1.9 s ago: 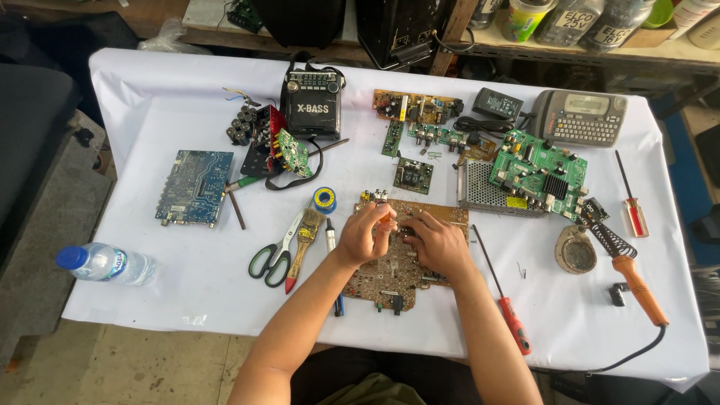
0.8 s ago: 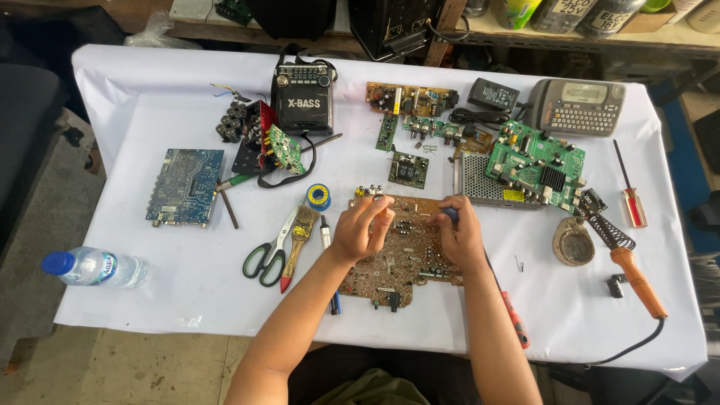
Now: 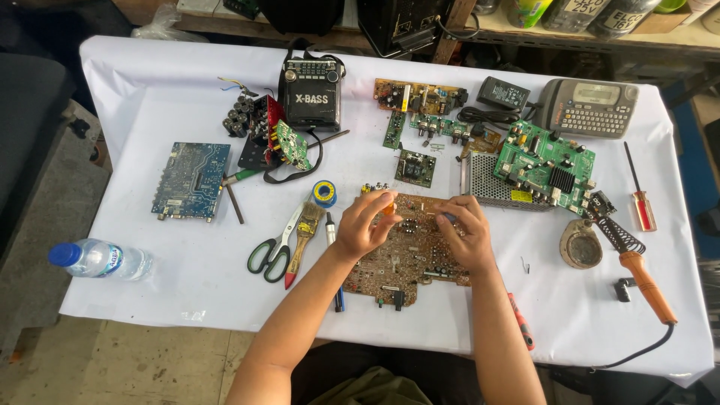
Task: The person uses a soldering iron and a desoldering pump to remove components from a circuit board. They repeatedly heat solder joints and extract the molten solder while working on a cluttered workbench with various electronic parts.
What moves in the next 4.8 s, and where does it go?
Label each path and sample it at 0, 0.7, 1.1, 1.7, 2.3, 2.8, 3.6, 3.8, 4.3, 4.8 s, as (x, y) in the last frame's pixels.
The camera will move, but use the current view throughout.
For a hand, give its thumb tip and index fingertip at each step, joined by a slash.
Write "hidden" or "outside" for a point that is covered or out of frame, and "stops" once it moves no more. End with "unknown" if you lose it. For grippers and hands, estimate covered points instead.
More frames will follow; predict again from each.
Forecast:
left hand: (395, 215)/(391, 196) (395, 220)/(395, 203) (388, 215)/(388, 201) (389, 218)/(393, 204) (397, 219)/(405, 202) (398, 210)/(388, 203) (397, 213)/(389, 202) (395, 214)/(395, 199) (399, 218)/(399, 198) (393, 214)/(401, 199)
right hand: (442, 216)/(436, 204) (442, 218)/(432, 205) (448, 215)/(436, 201) (454, 213)/(437, 202) (436, 215)/(437, 207) (467, 211)/(452, 203) (459, 215)/(441, 212) (459, 218)/(440, 215) (461, 220)/(444, 222) (461, 219)/(443, 223)

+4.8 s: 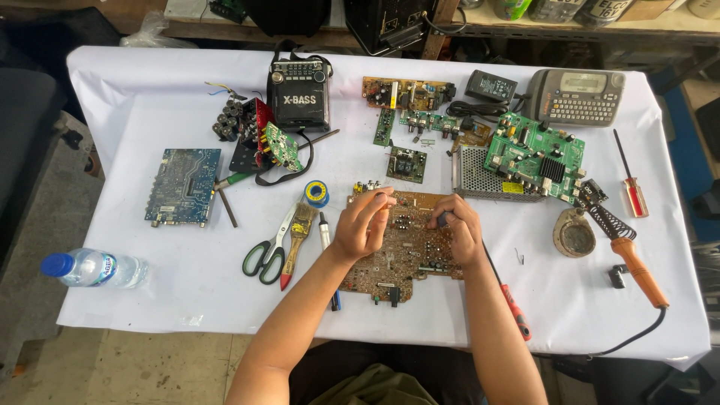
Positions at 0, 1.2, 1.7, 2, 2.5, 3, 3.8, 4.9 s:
orange screwdriver with metal cap: (385, 204) (384, 207) (385, 211) (385, 211) (381, 202) (381, 206) (381, 214) (353, 210)
blue-gray handled pointed tool: (442, 219) (449, 217) (443, 209) (449, 200) (438, 201) (437, 199) (438, 198) (449, 203)
left hand: (382, 212)/(388, 197) (385, 217)/(395, 202) (393, 219)/(389, 205) (395, 220)/(388, 205) (386, 211)/(388, 199) (394, 214)/(381, 199) (391, 220)/(382, 203) (369, 203)/(357, 192)
right hand: (451, 214)/(434, 219) (427, 213)/(427, 201) (427, 211)/(436, 197) (436, 201)/(448, 191) (440, 200)/(433, 187) (438, 201)/(435, 181) (442, 202)/(436, 183) (435, 199)/(448, 195)

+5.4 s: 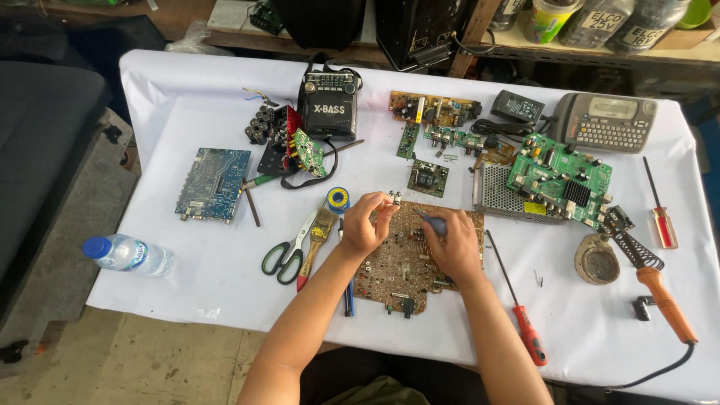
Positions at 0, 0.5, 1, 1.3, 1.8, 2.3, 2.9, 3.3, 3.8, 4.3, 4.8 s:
blue-gray handled pointed tool: (434, 223) (416, 225) (419, 225) (421, 223) (420, 223) (420, 223) (419, 224) (420, 225) (430, 221) (442, 217) (448, 217)
left hand: (396, 207)/(384, 196) (391, 207)/(383, 194) (390, 206)/(387, 200) (391, 207)/(389, 208) (389, 210)/(388, 209) (392, 212)/(386, 210) (394, 210)/(387, 211) (396, 212)/(387, 214) (397, 214)/(390, 212) stops
right hand: (423, 222)/(431, 215) (408, 230)/(415, 218) (409, 229)/(417, 217) (410, 225)/(420, 214) (409, 226)/(419, 216) (409, 227)/(419, 215) (408, 228)/(417, 215) (411, 229)/(419, 215) (416, 222)/(428, 212) (431, 215)/(441, 211) (437, 214)/(446, 211)

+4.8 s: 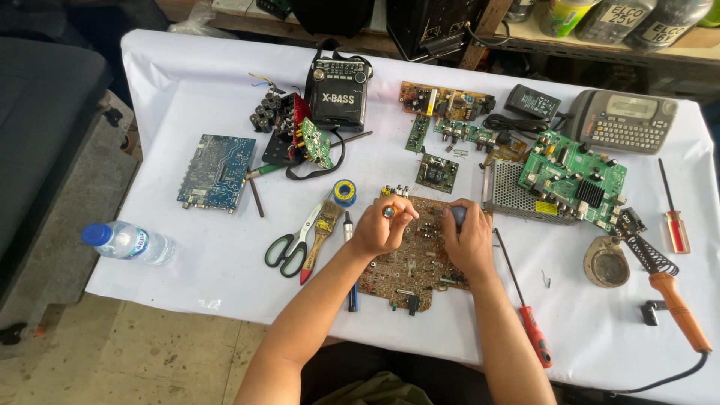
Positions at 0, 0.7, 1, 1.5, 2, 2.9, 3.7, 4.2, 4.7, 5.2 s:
blue-gray handled pointed tool: (457, 214) (468, 215) (469, 216) (456, 217) (438, 220) (432, 221) (423, 225) stops
right hand: (446, 211)/(455, 208) (459, 209)/(463, 209) (460, 209)/(464, 209) (448, 213)/(449, 209) (427, 219)/(435, 211) (422, 223)/(429, 212) (413, 228)/(420, 214) (416, 225)/(422, 215) (420, 226)/(425, 215) (415, 231)/(421, 219)

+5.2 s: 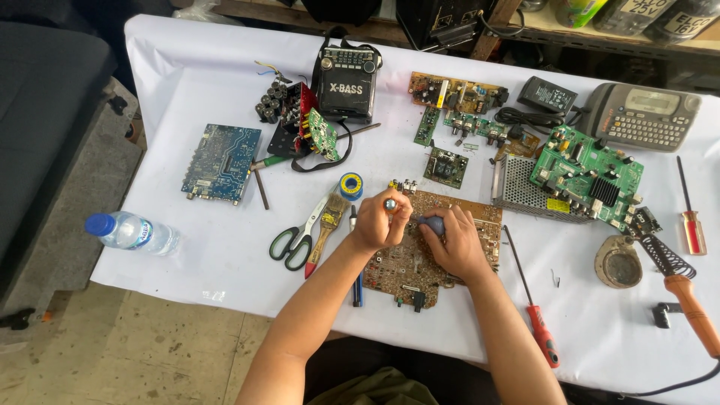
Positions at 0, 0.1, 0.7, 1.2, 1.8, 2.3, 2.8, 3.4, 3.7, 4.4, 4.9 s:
blue-gray handled pointed tool: (432, 224) (431, 224) (427, 226) (441, 221) (447, 218) (443, 212) (439, 210) (442, 212) (440, 213) (435, 213) (455, 209)
left hand: (409, 206)/(407, 205) (409, 205)/(405, 204) (407, 204)/(405, 206) (415, 209)/(410, 205) (415, 211)/(411, 209) (422, 208)/(416, 206) (425, 206)/(420, 203) (420, 206)/(414, 203) (415, 206)/(408, 204) (410, 201)/(413, 206) (407, 208)/(408, 202)
right hand: (421, 226)/(427, 214) (421, 226)/(427, 215) (418, 230)/(423, 216) (430, 220)/(436, 212) (435, 217)/(443, 210) (433, 214)/(441, 205) (429, 213)/(439, 200) (430, 214)/(437, 202) (430, 217)/(436, 205) (425, 217)/(432, 203) (445, 206)/(455, 201)

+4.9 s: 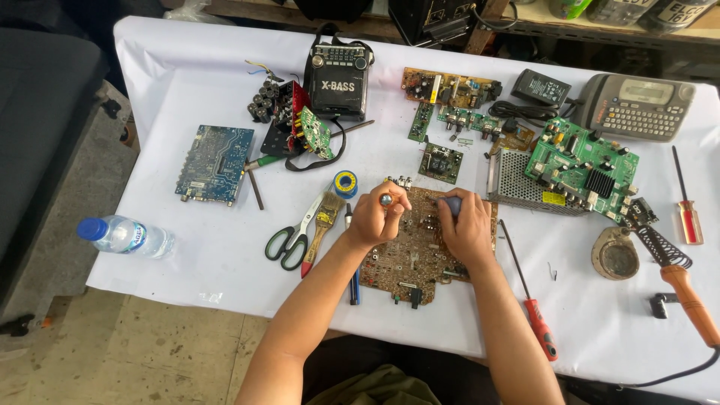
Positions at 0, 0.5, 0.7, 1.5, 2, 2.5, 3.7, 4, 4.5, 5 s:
blue-gray handled pointed tool: (450, 205) (450, 205) (447, 207) (444, 210) (449, 210) (446, 216) (432, 214) (427, 217) (419, 221) (421, 223)
left hand: (401, 205)/(402, 199) (412, 209)/(407, 200) (411, 207)/(406, 200) (409, 208)/(406, 202) (414, 214)/(411, 205) (407, 215)/(406, 208) (403, 211)/(403, 205) (397, 210)/(399, 207) stops
right hand: (440, 202)/(450, 197) (440, 202)/(448, 198) (437, 205)/(445, 200) (433, 208)/(441, 203) (439, 206)/(445, 203) (436, 213)/(439, 208) (421, 216)/(430, 206) (417, 219)/(424, 209) (410, 224)/(416, 213) (412, 222)/(417, 214)

